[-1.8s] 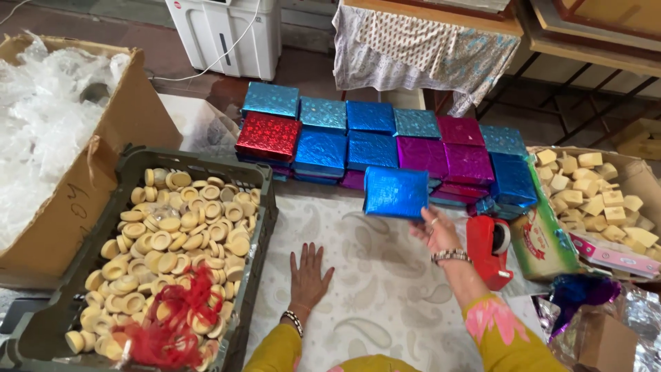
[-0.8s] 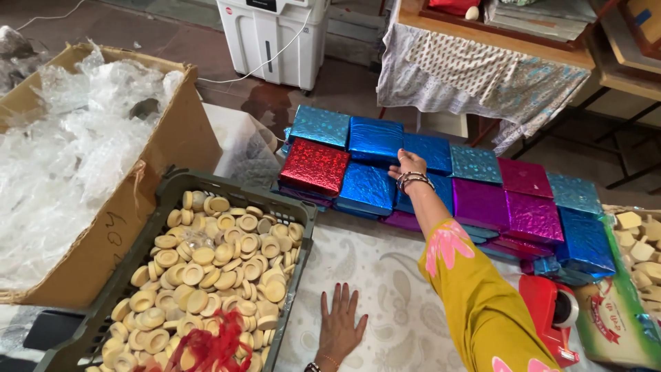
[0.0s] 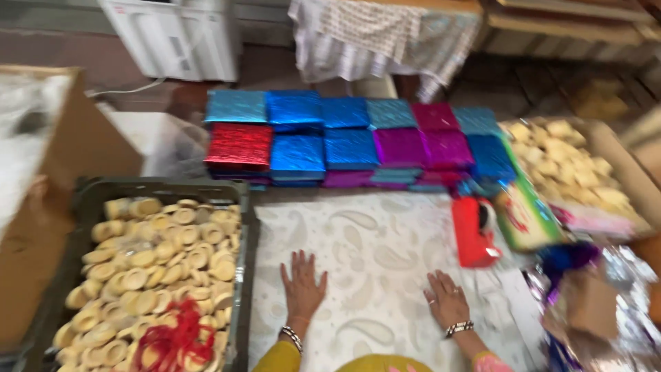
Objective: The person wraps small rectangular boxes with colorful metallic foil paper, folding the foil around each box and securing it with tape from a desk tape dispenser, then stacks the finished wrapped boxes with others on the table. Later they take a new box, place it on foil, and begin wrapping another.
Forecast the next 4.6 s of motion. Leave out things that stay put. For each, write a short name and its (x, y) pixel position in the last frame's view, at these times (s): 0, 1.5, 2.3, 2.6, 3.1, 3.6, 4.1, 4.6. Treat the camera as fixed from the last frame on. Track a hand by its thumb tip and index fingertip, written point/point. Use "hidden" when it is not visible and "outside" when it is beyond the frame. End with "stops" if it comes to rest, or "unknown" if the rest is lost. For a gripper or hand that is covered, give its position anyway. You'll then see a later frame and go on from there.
left hand: (324, 273)/(311, 254) (348, 287)/(336, 265) (389, 331)/(387, 305) (391, 333)/(388, 307) (404, 331)/(400, 304) (447, 336)/(441, 310) (418, 341)/(422, 319) (372, 321)/(370, 300)
right hand: (427, 294)/(432, 273) (451, 356)/(459, 329) (454, 366)/(460, 336) (455, 365)/(460, 335) outside/(469, 352) outside outside/(487, 368) (464, 342)/(469, 317)

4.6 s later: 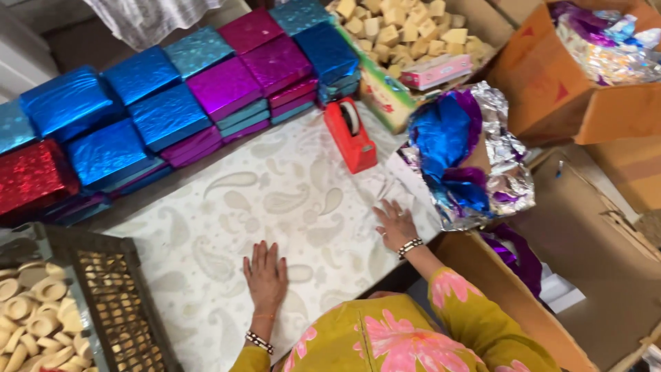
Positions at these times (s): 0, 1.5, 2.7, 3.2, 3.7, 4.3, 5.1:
white and pink box lid: (436, 70) (432, 76) (284, 217) (279, 213) stops
brown rectangular block: (477, 155) (477, 155) (477, 155) (477, 155) (477, 155) (466, 148) (467, 146)
left hand: (283, 260)/(273, 243) (284, 265)/(276, 254) (286, 263)/(264, 252) (285, 262)/(265, 250) (280, 265)/(260, 251) (359, 211)/(357, 200) (421, 190)/(414, 194)
right hand: (378, 230)/(374, 207) (454, 82)/(444, 61) (321, 227)/(311, 213) (342, 249)/(333, 227) (403, 185)/(404, 177) (448, 169)/(478, 138) (458, 166)/(481, 140)

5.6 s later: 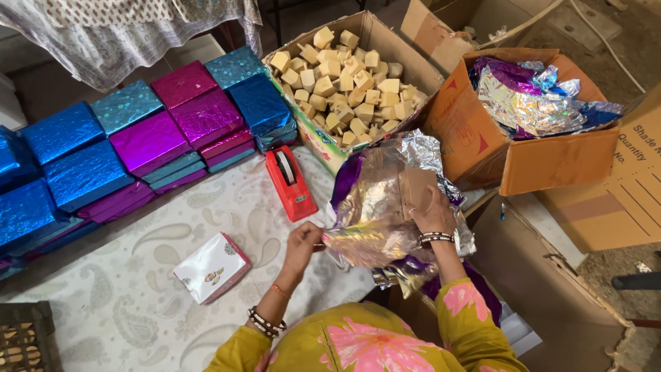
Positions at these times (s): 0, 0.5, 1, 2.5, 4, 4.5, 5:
white and pink box lid: (212, 268) (212, 268) (212, 268) (212, 268) (213, 272) (255, 240) (254, 244)
purple and silver foil sheet: (372, 212) (380, 220) (379, 218) (360, 168) outside outside (150, 321)
brown rectangular block: (418, 189) (418, 189) (441, 193) hidden hidden hidden hidden
left hand: (321, 232)/(321, 237) (348, 268)/(364, 253) (341, 208)/(329, 224) (272, 166)/(278, 186) (148, 355)/(161, 354) (138, 345)/(149, 342) (92, 307)/(86, 296)
right hand: (408, 208)/(431, 185) (406, 210)/(430, 186) (448, 219)/(455, 189) (398, 234)/(410, 206) (238, 293)/(218, 266) (258, 269)/(244, 256) (262, 287)/(253, 266)

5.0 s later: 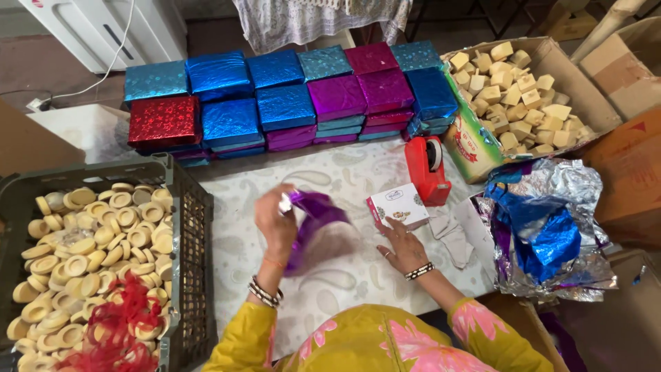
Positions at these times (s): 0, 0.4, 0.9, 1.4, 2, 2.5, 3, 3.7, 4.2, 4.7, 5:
purple and silver foil sheet: (318, 231) (363, 266) (368, 254) (342, 214) (324, 243) (318, 249) (321, 237) stops
left hand: (285, 200)/(291, 189) (319, 252)/(332, 235) (333, 257)/(327, 253) (302, 206)/(301, 201) (280, 246)/(281, 249) (336, 258)/(334, 244) (336, 258)/(330, 228) (296, 246)/(272, 232) (320, 288)/(300, 267) (291, 288)/(270, 268) (319, 263)/(312, 241)
right hand: (381, 248)/(382, 226) (380, 246)/(383, 243) (389, 227)/(387, 221) (381, 250)/(372, 234) (370, 286)/(352, 280) (352, 295)/(348, 269) (383, 279)/(379, 263) (352, 280)/(346, 250) stops

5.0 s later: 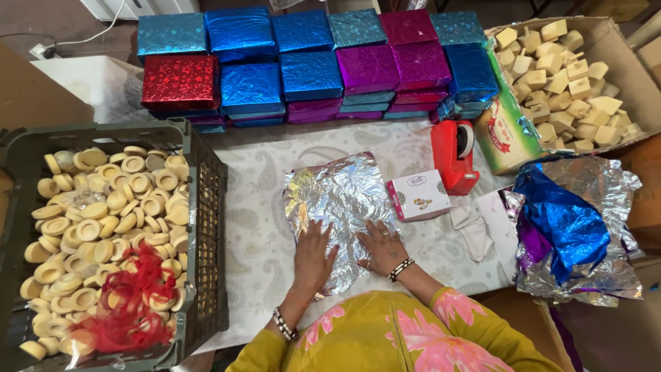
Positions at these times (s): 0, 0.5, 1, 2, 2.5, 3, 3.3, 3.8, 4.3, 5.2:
white and pink box lid: (418, 195) (418, 195) (416, 194) (352, 223) (351, 219) (352, 217) (369, 207) (417, 200) stops
left hand: (334, 245)/(328, 222) (344, 244)/(339, 218) (344, 244)/(338, 218) (340, 244)/(335, 221) (346, 246)/(331, 220) (351, 253)/(321, 213) (350, 253)/(323, 212) (346, 247)/(328, 214) stops
right hand: (360, 264)/(359, 233) (360, 264)/(357, 232) (388, 214)/(405, 177) (356, 259)/(355, 232) (348, 246)/(351, 200) (348, 234)/(360, 199) (368, 214)/(376, 193) (456, 202)/(430, 202) (410, 231)/(417, 214) (402, 243)/(406, 229)

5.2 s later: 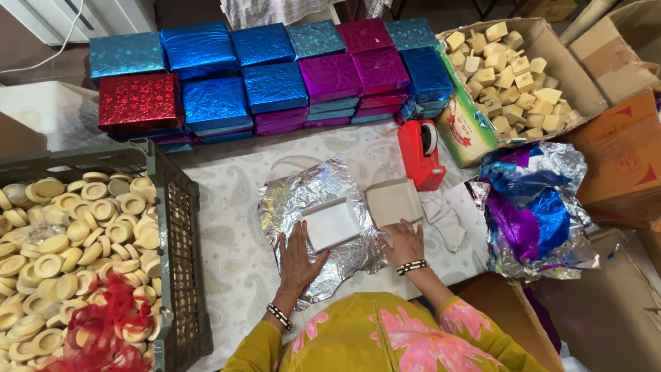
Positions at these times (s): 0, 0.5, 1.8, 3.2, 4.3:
left hand: (327, 251)/(303, 221) (328, 250)/(304, 221) (325, 256)/(305, 242) (328, 255)/(307, 244) (328, 254)/(307, 249)
right hand: (381, 243)/(384, 229) (383, 238)/(385, 229) (491, 109)/(497, 95) (489, 97)/(496, 82) (489, 88)/(494, 67)

